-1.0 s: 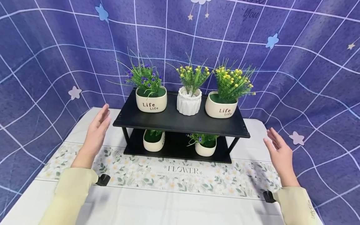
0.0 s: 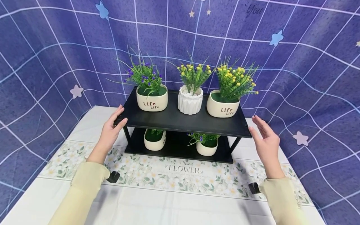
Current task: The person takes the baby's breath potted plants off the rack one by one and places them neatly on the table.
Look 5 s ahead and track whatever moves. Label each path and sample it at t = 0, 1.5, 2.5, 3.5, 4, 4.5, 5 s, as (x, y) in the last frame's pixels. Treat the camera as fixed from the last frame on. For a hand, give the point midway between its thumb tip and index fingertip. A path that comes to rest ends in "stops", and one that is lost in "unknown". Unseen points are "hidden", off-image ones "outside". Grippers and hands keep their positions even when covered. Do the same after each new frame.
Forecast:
right hand: (248, 121) (180, 99) (162, 95) (158, 98) (153, 99) stops

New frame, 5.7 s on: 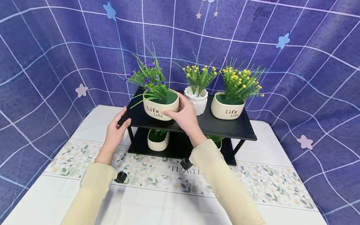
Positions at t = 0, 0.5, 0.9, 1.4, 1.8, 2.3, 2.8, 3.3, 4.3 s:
cream oval pot with purple flowers: (161, 102) (177, 104) (188, 110) (199, 118) (206, 123) (216, 130) (228, 135) (244, 133) (275, 132)
right hand: (164, 100) (183, 102) (194, 109) (208, 118) (216, 126) (223, 136) (239, 150) (253, 148) (282, 149)

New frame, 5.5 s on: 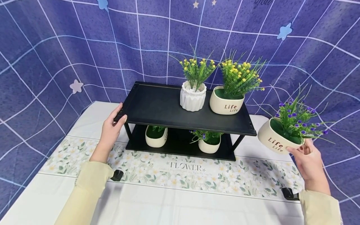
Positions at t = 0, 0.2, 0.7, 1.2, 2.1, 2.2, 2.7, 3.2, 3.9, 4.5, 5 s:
cream oval pot with purple flowers: (282, 133) (281, 136) (275, 139) (272, 144) (263, 150) (263, 150) (262, 149) (262, 146) (260, 144) stops
right hand: (290, 147) (288, 149) (282, 152) (276, 150) (268, 154) (267, 153) (266, 152) (269, 149) (266, 145) (263, 141) (278, 143)

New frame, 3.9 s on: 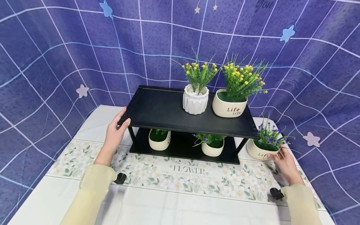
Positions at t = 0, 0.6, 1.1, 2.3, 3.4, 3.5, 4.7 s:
right hand: (270, 147) (268, 143) (283, 145) (278, 112) (253, 109) (250, 109) (241, 106)

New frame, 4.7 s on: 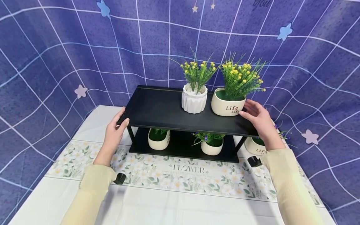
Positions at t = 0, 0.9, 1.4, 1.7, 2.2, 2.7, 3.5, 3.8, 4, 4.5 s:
cream oval pot with yellow flowers: (229, 100) (228, 101) (228, 102) (228, 102) (228, 104) (229, 104) (256, 112) (262, 122) (261, 131) (257, 151)
right hand: (239, 105) (237, 103) (236, 104) (233, 105) (232, 106) (232, 106) (261, 122) (268, 137) (271, 149) (270, 163)

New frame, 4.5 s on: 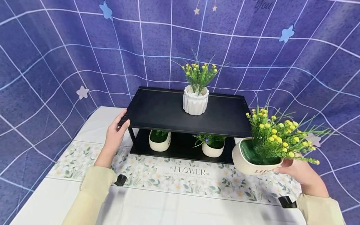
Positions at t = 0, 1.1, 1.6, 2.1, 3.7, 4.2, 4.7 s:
cream oval pot with yellow flowers: (259, 154) hidden (266, 163) hidden (267, 158) stops

